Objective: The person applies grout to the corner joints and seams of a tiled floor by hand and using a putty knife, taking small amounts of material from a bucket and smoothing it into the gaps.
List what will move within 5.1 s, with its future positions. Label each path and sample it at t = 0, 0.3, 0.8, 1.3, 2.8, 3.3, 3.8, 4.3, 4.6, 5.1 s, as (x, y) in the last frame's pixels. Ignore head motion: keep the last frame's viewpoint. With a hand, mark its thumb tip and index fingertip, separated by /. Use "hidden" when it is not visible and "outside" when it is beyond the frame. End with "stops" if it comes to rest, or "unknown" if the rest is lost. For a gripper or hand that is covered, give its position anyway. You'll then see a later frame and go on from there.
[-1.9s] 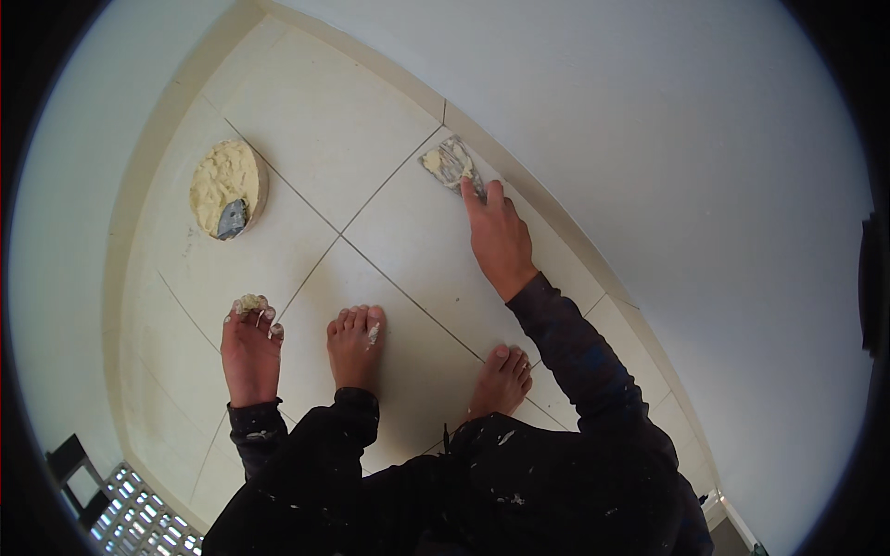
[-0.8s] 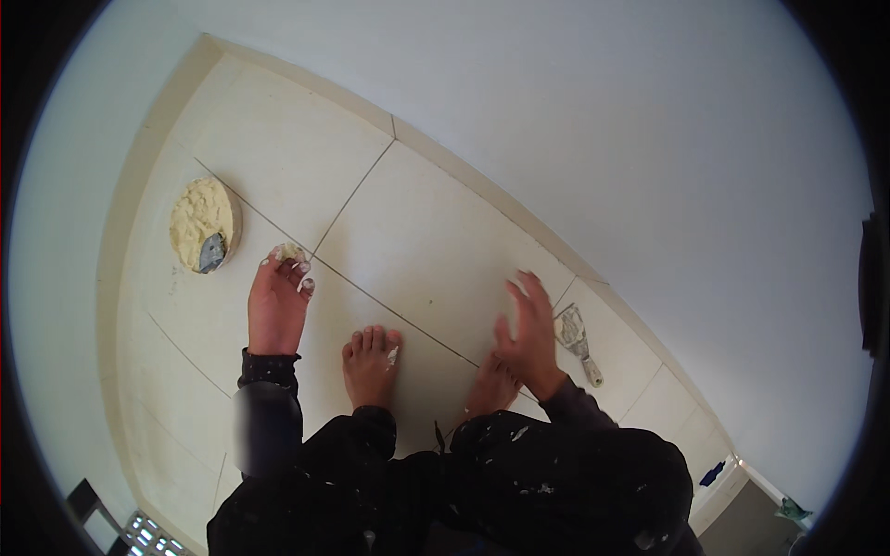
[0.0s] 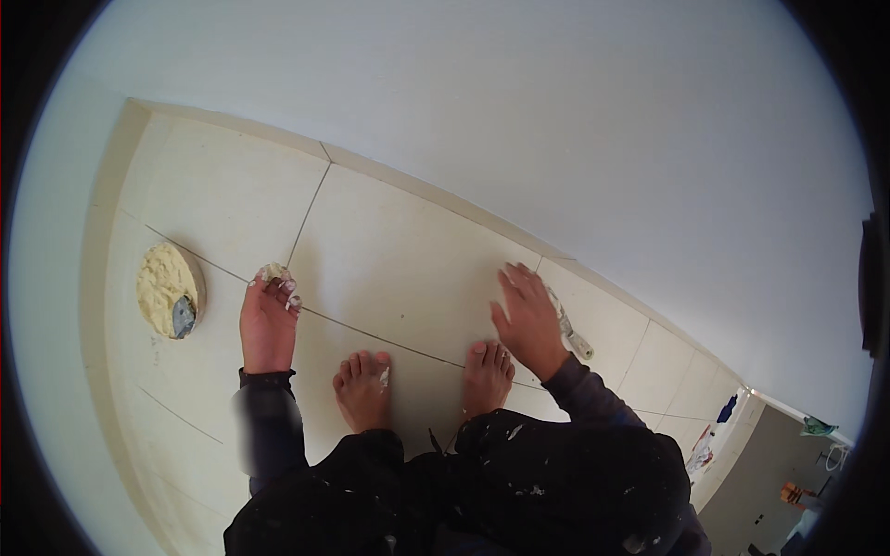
left hand: (260, 275)/(274, 272) (257, 255)/(271, 251) (228, 245)/(237, 243) (258, 212)/(256, 201) (341, 218)/(308, 194) (327, 207)/(315, 181) (320, 197)/(305, 178) (327, 208)/(283, 182) (314, 228)/(291, 194) (319, 219)/(290, 184)
right hand: (494, 306)/(503, 273) (474, 276)/(475, 251) (451, 327)/(459, 334) (433, 348)/(438, 346) (472, 382)/(475, 376) (475, 385)/(477, 379) (473, 384)/(475, 378) stops

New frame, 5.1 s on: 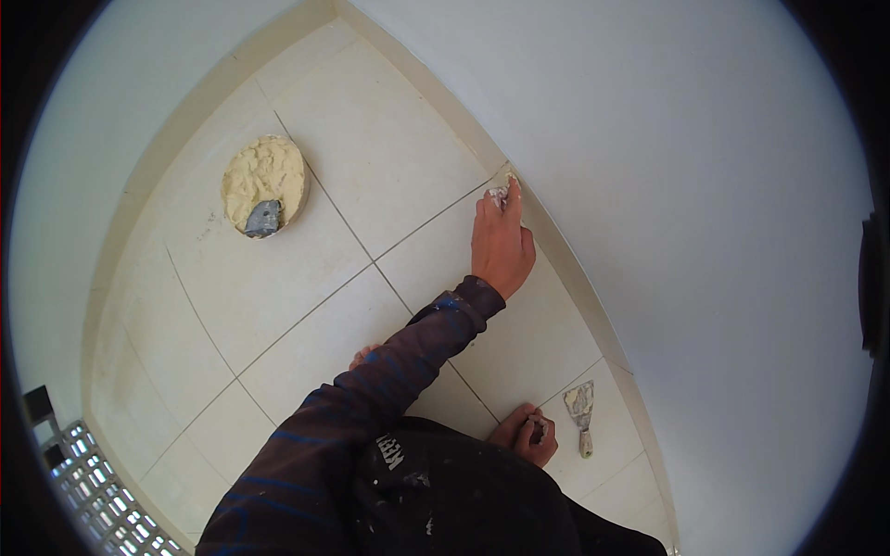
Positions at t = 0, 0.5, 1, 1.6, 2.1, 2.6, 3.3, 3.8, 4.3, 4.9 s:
left hand: (515, 227)/(510, 180) (497, 220)/(499, 181) (509, 197)/(511, 167) (524, 222)/(502, 175) (518, 236)/(504, 189) (515, 206)/(511, 172) (504, 205)/(496, 163) (486, 214)/(484, 186) (482, 183)/(486, 189) (495, 180)/(498, 185)

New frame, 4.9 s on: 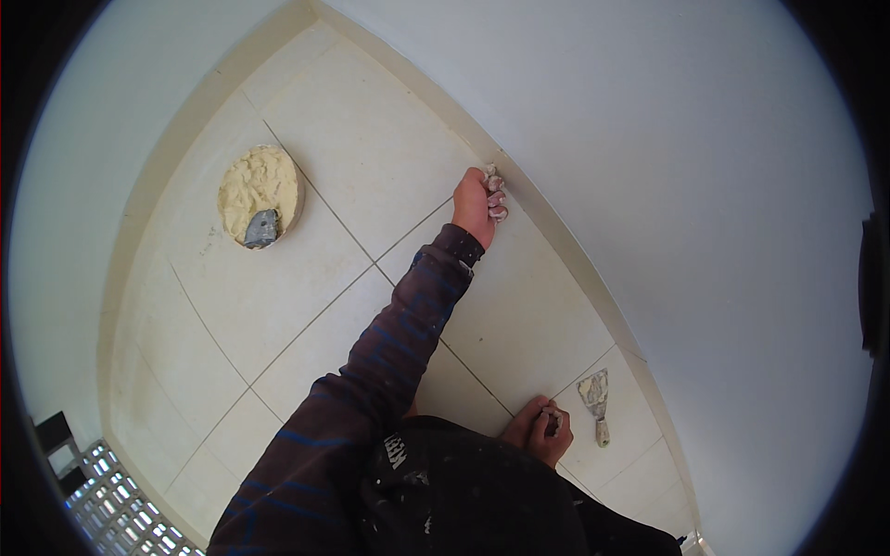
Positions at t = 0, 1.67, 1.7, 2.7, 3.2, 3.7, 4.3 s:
left hand: (485, 175)/(488, 180) (497, 207)/(493, 196) (494, 202)/(490, 194) (478, 184)/(478, 163) (480, 189)/(472, 161) (513, 197)/(495, 162) (500, 192)/(499, 180)

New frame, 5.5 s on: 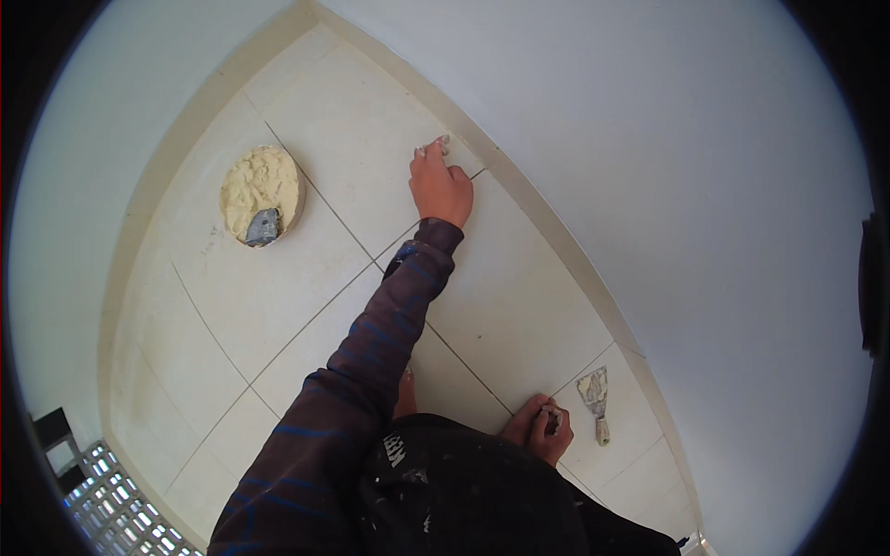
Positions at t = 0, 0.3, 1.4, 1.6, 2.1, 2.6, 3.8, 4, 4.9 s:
metal putty knife: (597, 402) (597, 402) (597, 402) (605, 397) (615, 402) (612, 388) (658, 457) (644, 449) (642, 452)
round bucket of cream grout: (261, 196) (261, 196) (261, 196) (261, 196) (261, 199) (343, 367) (408, 419) stops
left hand: (448, 167)/(446, 142) (454, 159)/(453, 134) (415, 241)/(413, 235) (309, 290)/(307, 280) (199, 301)/(203, 294) (310, 501)/(305, 490) (435, 505)/(430, 488) (428, 501)/(425, 487) (478, 504)/(461, 493)
right hand: (544, 412)/(545, 408) (544, 412)/(544, 409) (550, 436)/(551, 430) (596, 441)/(612, 425) (582, 476)/(597, 462) (592, 496)/(610, 479) (636, 503)/(660, 493) (630, 495)/(654, 484) (614, 516)/(628, 503)

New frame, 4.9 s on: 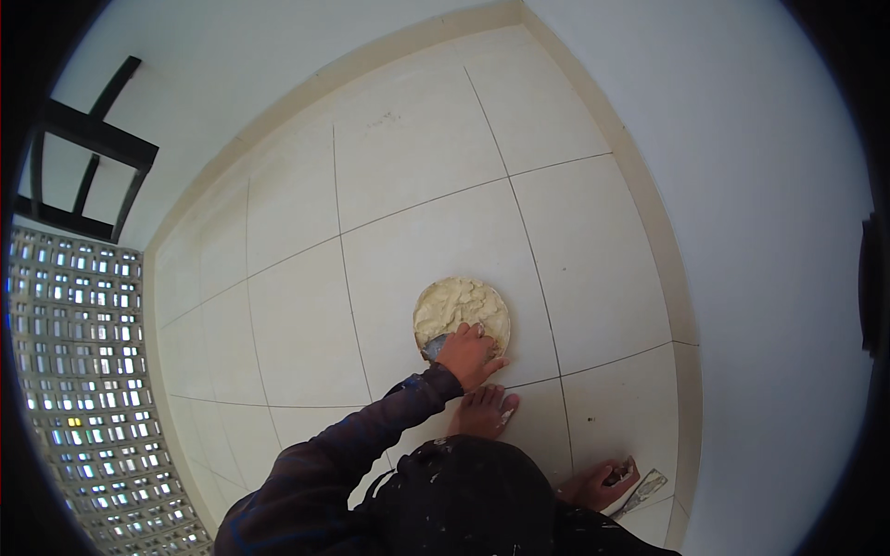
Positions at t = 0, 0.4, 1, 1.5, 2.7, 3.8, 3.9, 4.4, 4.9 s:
left hand: (502, 358)/(490, 348) (481, 350)/(466, 339) (595, 212)/(596, 196) (611, 164)/(612, 147) (613, 162)/(613, 148) (633, 212)/(635, 189) (638, 220)/(638, 194) (622, 205)/(623, 185) (645, 248)/(651, 229)
right hand: (613, 467)/(630, 458) (606, 434)/(622, 424) (626, 433)/(642, 424) (636, 405)/(646, 397) (634, 412)/(644, 403) stops

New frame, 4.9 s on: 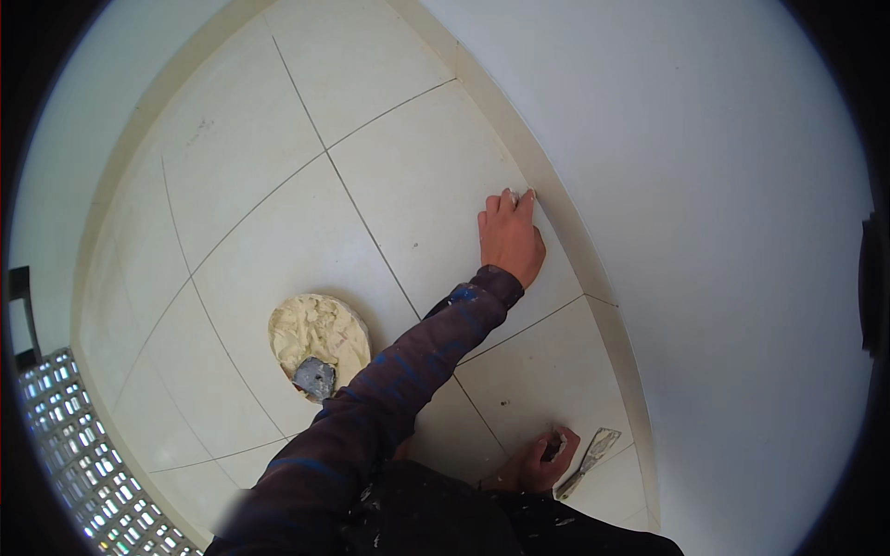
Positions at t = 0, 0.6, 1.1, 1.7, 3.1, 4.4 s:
left hand: (521, 228)/(528, 195) (462, 104)/(460, 86) (518, 213)/(516, 194) (535, 242)/(528, 199) (521, 249)/(520, 210) (523, 229)/(538, 199)
right hand: (546, 443)/(559, 429) (542, 438)/(554, 424) (538, 464)/(551, 451) (548, 474)/(561, 463) (551, 471)/(562, 462) (556, 464)/(567, 454)

